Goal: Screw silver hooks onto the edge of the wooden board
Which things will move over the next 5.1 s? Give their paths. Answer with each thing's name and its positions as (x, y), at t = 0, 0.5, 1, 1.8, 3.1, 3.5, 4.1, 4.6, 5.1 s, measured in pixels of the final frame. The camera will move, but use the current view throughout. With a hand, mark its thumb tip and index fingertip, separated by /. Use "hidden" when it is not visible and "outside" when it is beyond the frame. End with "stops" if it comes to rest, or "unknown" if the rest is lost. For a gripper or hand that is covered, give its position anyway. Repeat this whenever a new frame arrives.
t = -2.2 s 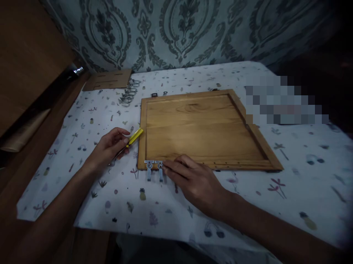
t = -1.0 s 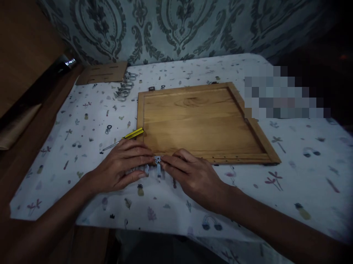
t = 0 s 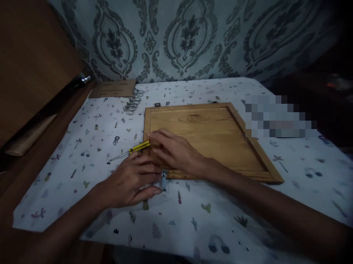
yellow and black screwdriver: (134, 150) (170, 136) (195, 142) (183, 149) (180, 159) (183, 152) stops
left hand: (161, 189)/(164, 180) (160, 188)/(162, 181) (160, 189)/(164, 180) (159, 187)/(164, 179) (158, 187)/(163, 182) (168, 194)/(164, 176) (171, 189)/(161, 176) (169, 191)/(161, 176) (166, 190)/(159, 175)
right hand: (158, 148)/(146, 138) (177, 114)/(179, 118) (196, 107)/(195, 137) (177, 122)/(188, 146) (169, 134)/(180, 171) (171, 128)/(182, 165) (172, 129)/(185, 165) (172, 129)/(183, 162) (175, 127)/(184, 164)

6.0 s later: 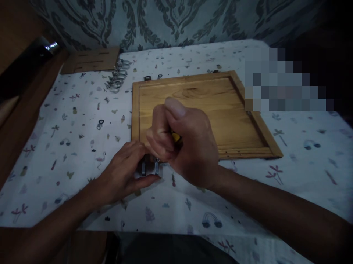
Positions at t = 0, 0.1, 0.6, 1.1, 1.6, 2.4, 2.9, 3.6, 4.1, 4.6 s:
yellow and black screwdriver: (176, 136) (176, 136) (172, 136) (170, 144) (173, 144) (170, 145) (170, 144) (171, 144) (171, 146) (169, 148)
left hand: (159, 175)/(156, 161) (159, 175)/(155, 161) (118, 129)/(119, 126) (103, 101)/(105, 97) (101, 106)/(106, 105) (99, 109)/(102, 110) (96, 113)/(101, 113) (154, 157)/(157, 160) (152, 154)/(154, 158) (153, 152)/(148, 158)
right hand: (157, 97)/(178, 153) (156, 97)/(176, 153) (159, 99)/(166, 154) (154, 107)/(164, 155) (156, 103)/(164, 158) unknown

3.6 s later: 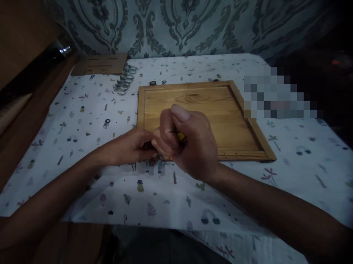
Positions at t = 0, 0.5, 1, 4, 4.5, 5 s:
left hand: (159, 155)/(161, 157) (157, 152)/(158, 155) (157, 151)/(152, 156) unknown
right hand: (163, 103)/(177, 152) (164, 106)/(178, 153) (162, 109)/(179, 155) (165, 105)/(176, 149) (171, 102)/(175, 150) (166, 105)/(176, 152)

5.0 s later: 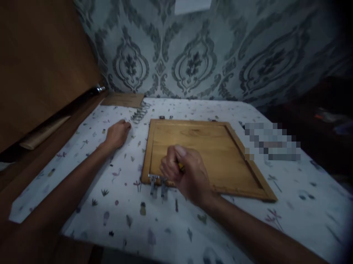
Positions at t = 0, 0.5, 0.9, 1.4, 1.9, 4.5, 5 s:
left hand: (128, 128)/(130, 129) (135, 137)/(136, 136) (166, 176)/(165, 180) (164, 175)/(161, 178) (168, 175)/(160, 177) unknown

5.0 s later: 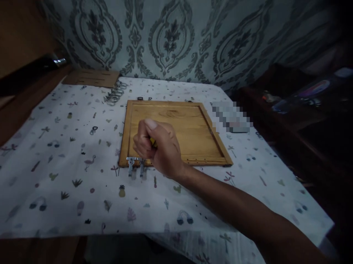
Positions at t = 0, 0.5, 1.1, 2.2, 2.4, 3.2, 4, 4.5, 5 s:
yellow and black screwdriver: (152, 141) (155, 139) (156, 140) (153, 133) (154, 132) (158, 134) (159, 133) (142, 133) (138, 140)
right hand: (147, 112)/(152, 150) (146, 115)/(150, 150) (149, 110)/(151, 149) (143, 111)/(155, 145) (142, 106)/(158, 142) (146, 116)/(164, 146) (148, 108)/(164, 143) (147, 116)/(136, 128) (128, 139)/(146, 134)

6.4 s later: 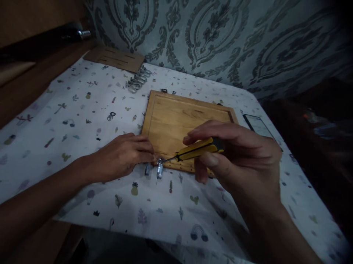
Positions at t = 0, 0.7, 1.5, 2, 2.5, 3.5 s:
yellow and black screwdriver: (189, 152) (197, 152) (203, 147) (201, 148) (193, 147) (188, 146)
right hand: (194, 153)/(194, 135) (200, 147)/(208, 138) (212, 138)/(215, 135) (202, 142)/(216, 139) (195, 145)/(202, 130) (196, 142)/(199, 120)

